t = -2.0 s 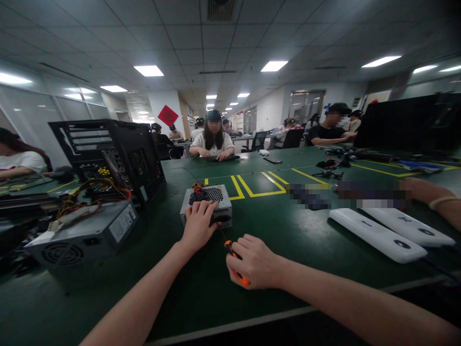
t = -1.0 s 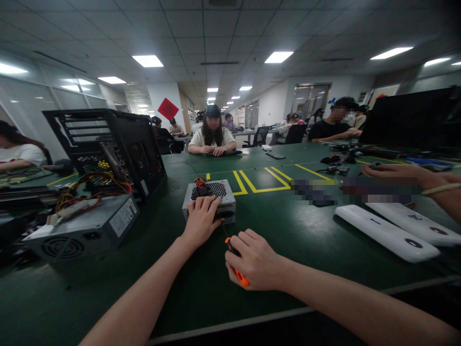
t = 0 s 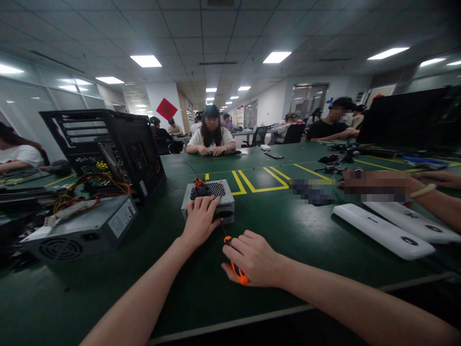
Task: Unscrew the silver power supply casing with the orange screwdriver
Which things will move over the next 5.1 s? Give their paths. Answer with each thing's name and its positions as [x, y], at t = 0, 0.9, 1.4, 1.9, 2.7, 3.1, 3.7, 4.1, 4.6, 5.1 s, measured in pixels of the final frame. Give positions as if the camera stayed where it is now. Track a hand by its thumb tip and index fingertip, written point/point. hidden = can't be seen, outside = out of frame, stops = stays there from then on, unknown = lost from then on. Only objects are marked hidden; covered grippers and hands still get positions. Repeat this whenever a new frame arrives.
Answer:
right hand: [227, 266]/[228, 255] [230, 259]/[233, 253] [228, 263]/[229, 255] [228, 262]/[230, 254] [233, 261]/[234, 257] [235, 258]/[234, 258] [235, 262]/[232, 258] [234, 260]/[232, 255] stops

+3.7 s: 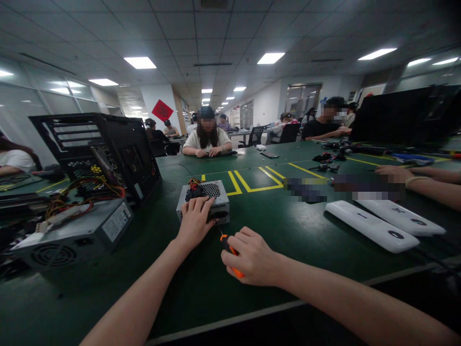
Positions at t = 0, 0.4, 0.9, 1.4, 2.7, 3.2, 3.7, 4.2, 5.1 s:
orange and black screwdriver: [228, 248] [228, 246] [231, 245] [230, 245] [244, 241] [243, 242] [243, 243] [244, 243] [246, 237]
left hand: [215, 218]/[215, 199] [214, 217]/[215, 199] [213, 217]/[215, 199] [211, 216]/[214, 200] [214, 218]/[214, 216] [215, 217]/[214, 218] [216, 217]/[214, 218] [224, 228]/[226, 222] [228, 221]/[231, 221]
right hand: [228, 261]/[225, 257] [228, 259]/[225, 255] [230, 254]/[229, 251] [229, 256]/[226, 251] [241, 251]/[241, 247] [241, 252]/[239, 249] [243, 258]/[244, 254] [239, 259]/[244, 251] [239, 247]/[239, 239]

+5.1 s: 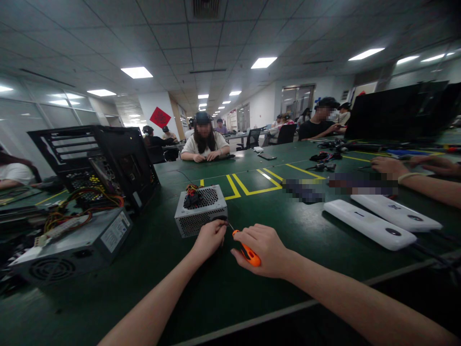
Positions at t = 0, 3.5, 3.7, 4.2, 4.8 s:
orange and black screwdriver: [243, 242] [259, 209] [267, 213] [185, 247] [161, 256]
silver power supply with honeycomb vents: [201, 210] [201, 210] [201, 210] [142, 224] [105, 237]
silver power supply with round fan grille: [73, 246] [230, 193] [239, 205] stops
left hand: [226, 226]/[230, 226] [208, 192]/[205, 200] [222, 204]/[219, 209] [168, 213]/[173, 197] [133, 222]/[141, 206]
right hand: [236, 252]/[236, 244] [248, 208]/[254, 203] [260, 214]/[262, 208] [200, 267]/[178, 258] [171, 269]/[154, 264]

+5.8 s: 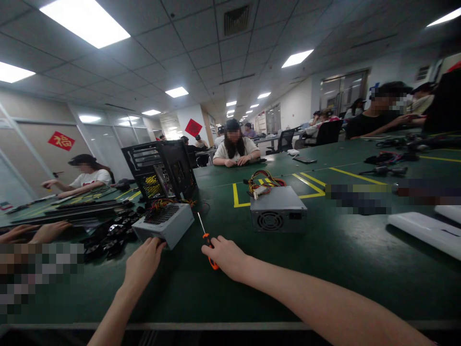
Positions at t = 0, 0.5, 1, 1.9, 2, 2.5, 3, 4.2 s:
orange and black screwdriver: [209, 245] [238, 252] [280, 244] [311, 204] [309, 202] [301, 203] [302, 204] [299, 206]
left hand: [163, 243]/[161, 247] [161, 257]/[164, 257] [240, 245]/[244, 244] [256, 221]/[254, 207] [256, 223]/[254, 207] [196, 216]/[194, 206] [191, 209]/[192, 208] [193, 207]/[192, 207]
right hand: [217, 258]/[204, 251] [252, 269]/[236, 261] [291, 254]/[278, 252] [302, 207]/[305, 202] [299, 206]/[303, 202] [291, 205]/[295, 203] [291, 207]/[295, 205] [291, 212]/[293, 207]

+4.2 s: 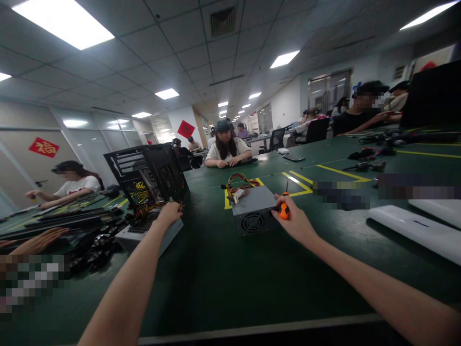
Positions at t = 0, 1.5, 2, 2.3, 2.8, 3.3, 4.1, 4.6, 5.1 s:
orange and black screwdriver: [284, 207] [304, 222] [306, 230] [309, 234] [317, 243] [321, 244] [317, 256] [306, 226] [283, 211]
left hand: [182, 212]/[181, 212] [235, 217]/[234, 204] [186, 217]/[188, 218] [180, 215]/[180, 214] [249, 220]/[252, 218] [271, 237]/[271, 238] [262, 223]/[264, 224] [239, 209]/[241, 210] unknown
right hand: [276, 213]/[278, 208] [290, 225]/[291, 221] [295, 236]/[294, 230] [297, 238]/[296, 233] [301, 252]/[301, 240] [307, 252]/[306, 237] [322, 262]/[315, 252] [298, 232]/[294, 229] [276, 210]/[274, 211]

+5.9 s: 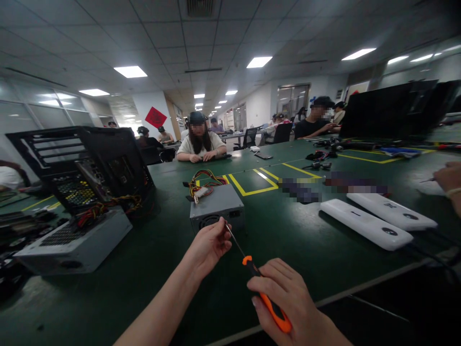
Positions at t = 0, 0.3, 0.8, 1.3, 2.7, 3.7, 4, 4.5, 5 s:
orange and black screwdriver: [257, 277] [257, 279] [250, 260] [247, 255] [238, 252] [236, 249] [237, 251] [234, 255] [240, 251]
left hand: [224, 219]/[227, 226] [227, 221]/[229, 228] [231, 228]/[234, 226] [229, 226]/[232, 223] [215, 218]/[215, 210] [213, 218]/[213, 209] [212, 220]/[213, 211] [214, 221]/[213, 211] [217, 220]/[215, 211]
right hand: [261, 299]/[251, 296] [259, 299]/[249, 295] [250, 274]/[244, 272] [244, 268]/[238, 261] [245, 287]/[235, 268] [237, 289]/[233, 261] [241, 288]/[235, 264] [238, 295]/[233, 267] [242, 285]/[238, 259]

